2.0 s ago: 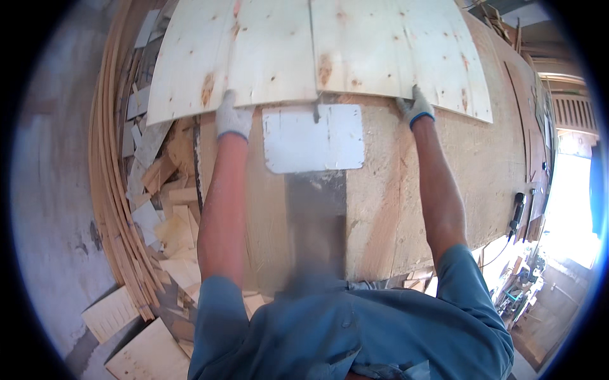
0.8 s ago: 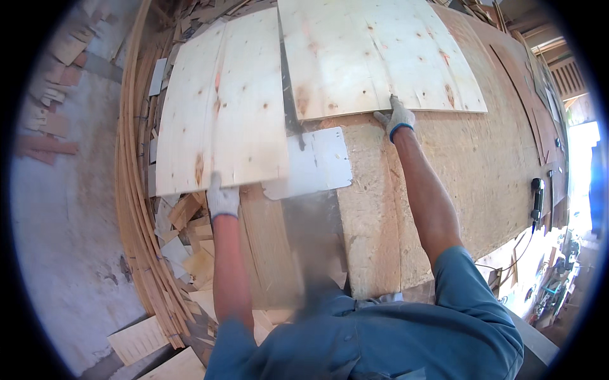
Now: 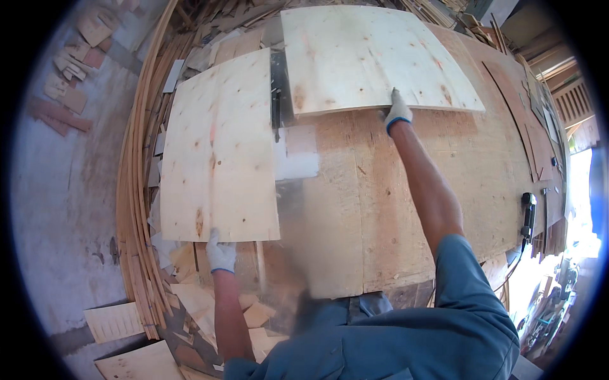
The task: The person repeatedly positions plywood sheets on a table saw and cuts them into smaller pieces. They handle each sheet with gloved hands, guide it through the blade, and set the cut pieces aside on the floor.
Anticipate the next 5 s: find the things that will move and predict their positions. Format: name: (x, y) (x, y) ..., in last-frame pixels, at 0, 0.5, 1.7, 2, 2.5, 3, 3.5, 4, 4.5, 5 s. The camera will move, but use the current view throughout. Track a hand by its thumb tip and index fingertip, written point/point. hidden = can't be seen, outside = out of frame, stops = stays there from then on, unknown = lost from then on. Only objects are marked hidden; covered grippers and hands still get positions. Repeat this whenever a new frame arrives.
large square plywood sheet: (373, 57) (401, 77) (404, 83) (399, 83) (394, 86) (420, 84) (486, 136) (487, 142) (503, 140) (503, 140)
left hand: (213, 228)/(216, 224) (256, 239)/(264, 246) (383, 152)/(370, 147) (384, 155)/(370, 149) (386, 159)/(371, 152) (384, 156)/(367, 155) (462, 210)/(451, 194) (420, 222)/(412, 210) (178, 239)/(173, 235) (171, 207)/(176, 212)
right hand: (397, 89)/(392, 92) (532, 111)/(524, 113) (494, 117)/(496, 121) (483, 94)/(487, 98) (481, 84)/(483, 97) (508, 93)/(509, 106) (554, 184)/(552, 182) (511, 193)/(506, 192) (326, 237)/(325, 234) (290, 213)/(298, 218)

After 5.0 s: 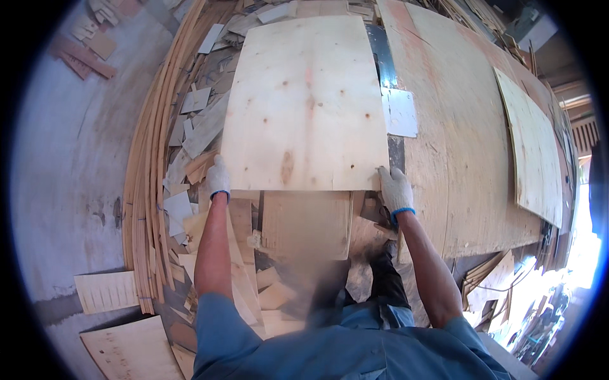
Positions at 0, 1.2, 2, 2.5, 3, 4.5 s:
rectangular knotty plywood panel: (306, 104) (367, 267) (381, 230) (377, 224) (380, 219) (383, 202)
left hand: (216, 160)/(218, 168) (283, 330)/(288, 329) (284, 297)/(290, 292) (278, 295)/(281, 290) (282, 299)/(284, 293) (284, 281)/(287, 273)
right hand: (383, 171)/(384, 179) (430, 314)/(424, 318) (441, 294)/(436, 294) (438, 290)/(430, 293) (439, 289)/(431, 294) (446, 272)/(438, 278)

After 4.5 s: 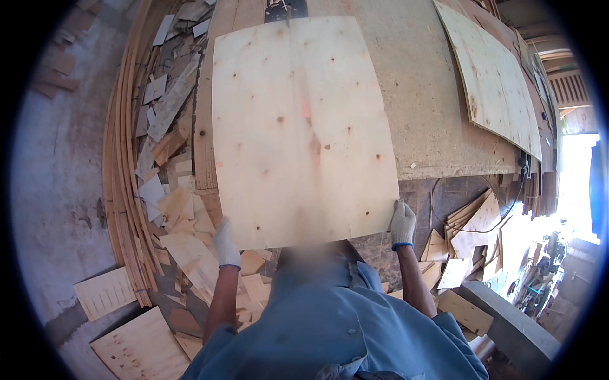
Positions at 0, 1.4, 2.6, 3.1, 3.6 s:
rectangular knotty plywood panel: (303, 128) (300, 127) (302, 98) (301, 90) (299, 78)
left hand: (226, 222)/(231, 216) (251, 235)/(259, 226) (247, 199)/(254, 194) (246, 187)/(251, 183) (247, 172)/(255, 170)
right hand: (400, 202)/(393, 211) (368, 225)/(368, 219) (382, 180)/(373, 178) (371, 177)/(370, 172) (379, 155)/(369, 156)

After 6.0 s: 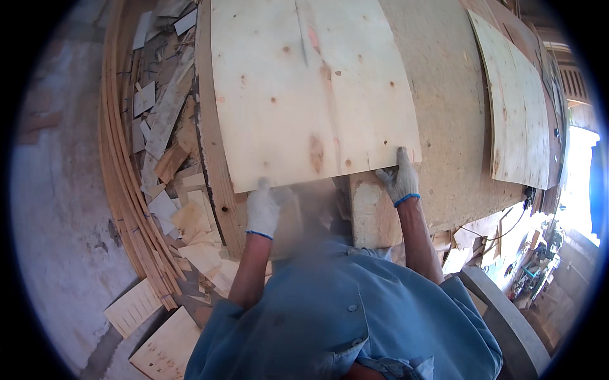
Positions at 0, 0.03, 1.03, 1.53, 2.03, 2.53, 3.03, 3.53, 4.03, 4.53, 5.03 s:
rectangular knotty plywood panel: (314, 81) (314, 81) (306, 70) (306, 60) (307, 52) (307, 44) (304, 43) (301, 38) (301, 33) (249, 12) (243, 102)
plywood strip with red streak: hidden hidden hidden hidden hidden hidden hidden hidden hidden (356, 7) (451, 76)
left hand: (264, 179)/(272, 178) (263, 177)/(272, 177) (262, 150)/(273, 152) (257, 135)/(266, 136) (255, 119)/(263, 122) (252, 99)/(260, 105) (252, 91)/(259, 96) (251, 81)/(256, 82) (251, 70)/(255, 71) (236, 58)/(241, 59) (241, 193)/(247, 191)
right hand: (403, 149)/(392, 147) (403, 148)/(391, 145) (402, 119)/(392, 118) (399, 104)/(390, 103) (397, 89)/(388, 89) (392, 74)/(385, 74) (390, 65)/(384, 66) (389, 55)/(381, 56) (384, 47)/(378, 47) (398, 35)/(392, 35) (509, 171)/(500, 175)

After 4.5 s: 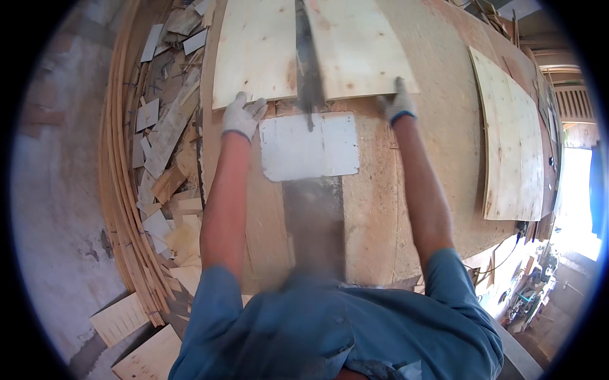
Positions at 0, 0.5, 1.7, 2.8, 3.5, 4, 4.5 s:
rectangular knotty plywood panel: (257, 47) (247, 135) (255, 163) (249, 163) (247, 159) (256, 167) (309, 186)
plywood strip with red streak: (360, 47) (448, 119) (461, 138) stops
left hand: (241, 95)/(246, 95) (238, 229)/(243, 227) (231, 198)/(232, 186) (252, 206)/(247, 195) (248, 200)/(245, 189) (250, 225)/(247, 209) (315, 260)/(314, 248)
right hand: (399, 79)/(393, 78) (500, 210)/(491, 214) (361, 216)/(357, 211) (358, 172)/(363, 159) (359, 161)/(360, 151) (378, 204)/(379, 191) (401, 262)/(398, 258)

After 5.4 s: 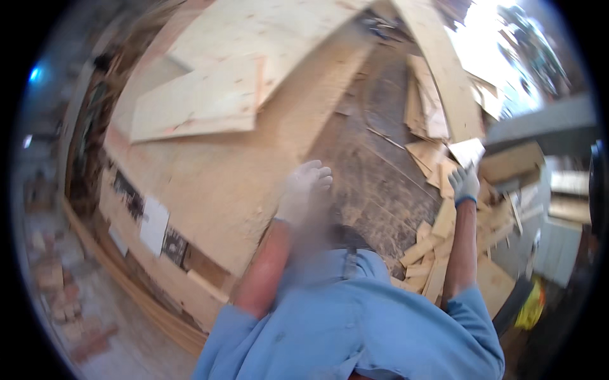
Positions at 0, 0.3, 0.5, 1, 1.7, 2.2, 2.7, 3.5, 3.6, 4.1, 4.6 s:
rectangular knotty plywood panel: (442, 66) (388, 88) (388, 88) (388, 88) (388, 88) (388, 88) (388, 88) hidden hidden hidden hidden
plywood strip with red streak: (198, 100) (198, 100) (198, 100) (192, 117) (258, 167) (222, 218) (166, 281) (220, 256) (224, 253) (202, 261) (172, 269)
left hand: (315, 174)/(317, 165) (248, 173)/(256, 171) (245, 170)/(253, 168) (197, 163)/(212, 154) (229, 196)/(246, 194) (229, 253)/(235, 248) (144, 320)/(152, 316) (185, 267)/(183, 261) (209, 280)/(212, 275) (213, 294)/(215, 284) (176, 302)/(178, 297)
right hand: (469, 165)/(461, 163) (368, 151)/(360, 157) (303, 126)/(294, 136) (252, 134)/(256, 143) (390, 192)/(391, 188) (351, 172)/(348, 178) (267, 223)/(273, 224) (257, 186)/(258, 181) (264, 191)/(263, 181) (231, 187)/(240, 195) (189, 217)/(193, 217)

